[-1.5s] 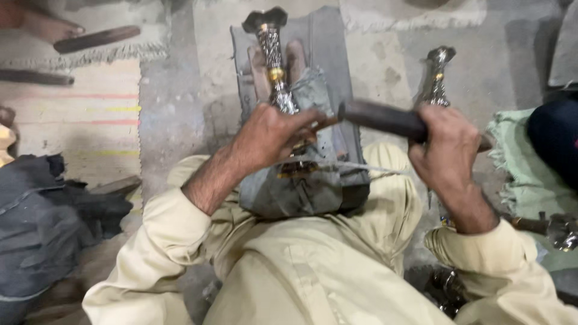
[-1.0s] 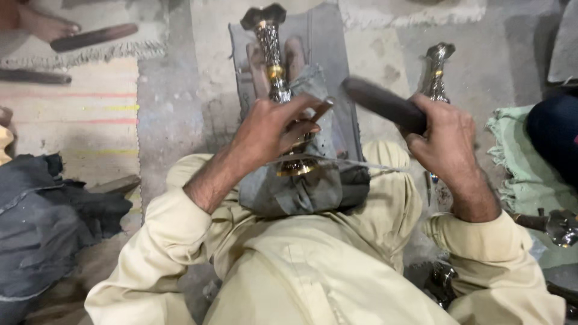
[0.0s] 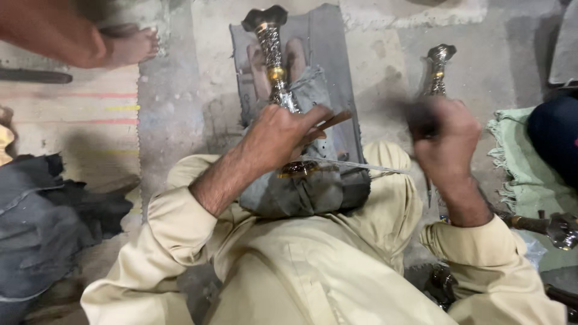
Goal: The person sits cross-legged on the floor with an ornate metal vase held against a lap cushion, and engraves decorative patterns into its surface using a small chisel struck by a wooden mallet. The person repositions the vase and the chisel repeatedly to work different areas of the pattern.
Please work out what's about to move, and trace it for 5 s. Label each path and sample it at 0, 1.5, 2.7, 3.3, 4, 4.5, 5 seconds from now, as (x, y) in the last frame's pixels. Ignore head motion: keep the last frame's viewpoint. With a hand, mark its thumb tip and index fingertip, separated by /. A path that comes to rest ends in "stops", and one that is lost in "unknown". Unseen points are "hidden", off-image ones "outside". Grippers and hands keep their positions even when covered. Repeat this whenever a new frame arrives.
small chisel: (327, 124) (322, 116) (330, 123) (330, 123) (327, 115) (275, 80) (263, 90)
dark wooden mallet: (419, 116) (428, 96) (413, 118) (446, 101) (418, 109) (327, 117) (330, 118)
left hand: (323, 133)/(324, 114) (319, 131)/(322, 109) (327, 131)/(328, 113) (324, 137)/(327, 115) (321, 129)/(320, 108) (294, 93)/(282, 81) (277, 96)/(264, 87)
right hand: (417, 119)/(416, 112) (415, 110)/(431, 89) (417, 121)/(418, 114) (411, 116)/(421, 114) (417, 116)/(415, 103) (314, 148)/(315, 126) (321, 152)/(322, 125)

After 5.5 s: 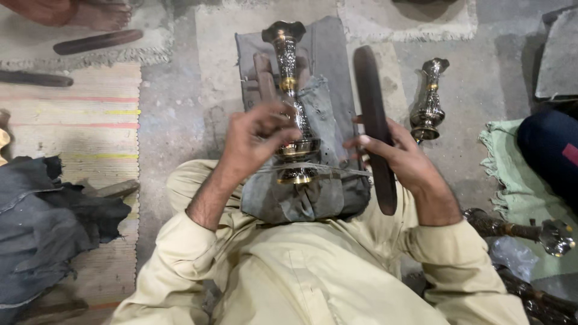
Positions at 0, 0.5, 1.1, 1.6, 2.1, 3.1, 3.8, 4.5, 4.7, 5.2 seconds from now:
small chisel: (278, 120) (301, 134) (302, 138) (302, 138) (307, 141) (314, 138) (316, 138) (315, 141) (318, 141) (305, 124)
dark wooden mallet: (375, 131) (412, 116) (397, 117) (413, 118) (415, 119) (409, 121) (422, 115) (422, 127) (414, 127) (416, 122)
left hand: (293, 129)/(291, 110) (298, 144)/(302, 123) (300, 145)/(302, 126) (301, 147)/(305, 126) (301, 148)/(309, 130) (313, 150)/(314, 129) (308, 149)/(315, 128) (310, 150)/(315, 129) (309, 149)/(317, 131) (308, 135)/(312, 113)
right hand: (361, 142)/(358, 127) (401, 127)/(405, 110) (409, 119)/(405, 103) (415, 124)/(407, 104) (417, 124)/(417, 104) (416, 117)/(413, 105) (412, 128)/(416, 113) (416, 128)/(416, 109) (417, 136)/(420, 114) (417, 129)/(412, 111)

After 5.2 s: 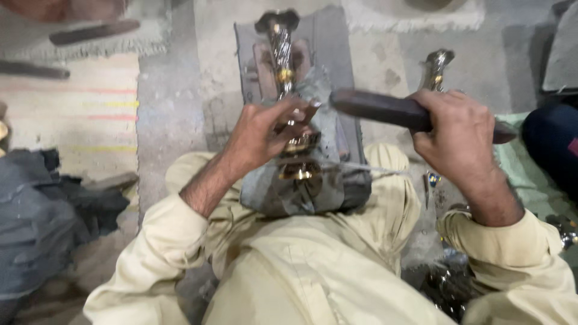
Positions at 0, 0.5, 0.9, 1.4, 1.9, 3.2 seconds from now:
small chisel: (305, 116) (323, 130) (323, 130) (323, 130) (323, 130) (328, 129)
dark wooden mallet: (418, 115) (416, 122) (412, 120) (428, 118) (439, 115) (417, 122)
left hand: (308, 128)/(312, 106) (317, 142)/(321, 119) (317, 143)/(321, 121) (313, 145)/(321, 121) (317, 142)/(321, 123) (320, 142)/(324, 122)

